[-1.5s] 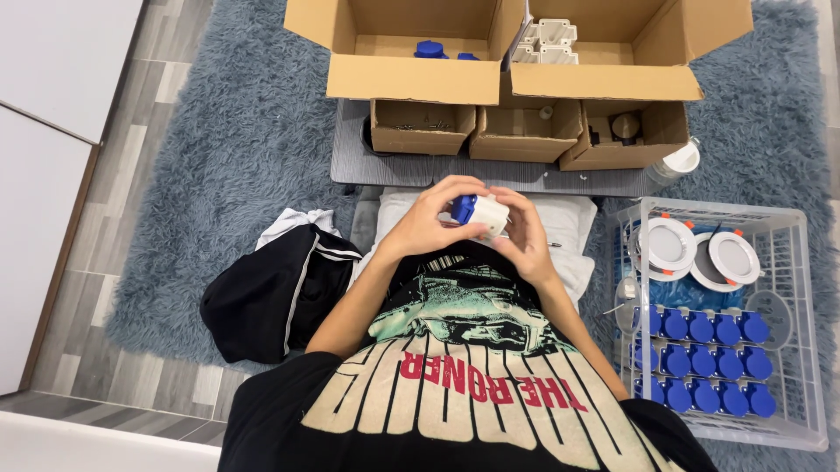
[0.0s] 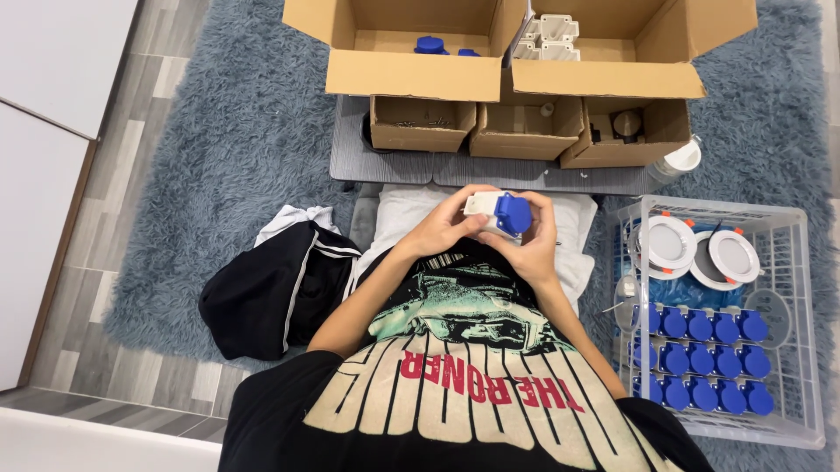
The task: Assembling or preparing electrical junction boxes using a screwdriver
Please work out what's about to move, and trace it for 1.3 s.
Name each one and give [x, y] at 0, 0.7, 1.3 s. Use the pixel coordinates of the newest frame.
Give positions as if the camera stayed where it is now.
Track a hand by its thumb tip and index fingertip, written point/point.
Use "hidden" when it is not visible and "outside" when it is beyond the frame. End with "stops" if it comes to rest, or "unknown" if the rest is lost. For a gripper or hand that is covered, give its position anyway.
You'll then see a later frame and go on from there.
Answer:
white socket box with blue cap: [499, 214] [501, 220] [768, 289]
left hand: [487, 220]/[496, 190] [491, 229]/[492, 191] [479, 228]/[479, 200]
right hand: [476, 238]/[518, 198] [491, 236]/[506, 199] [746, 295]/[780, 271]

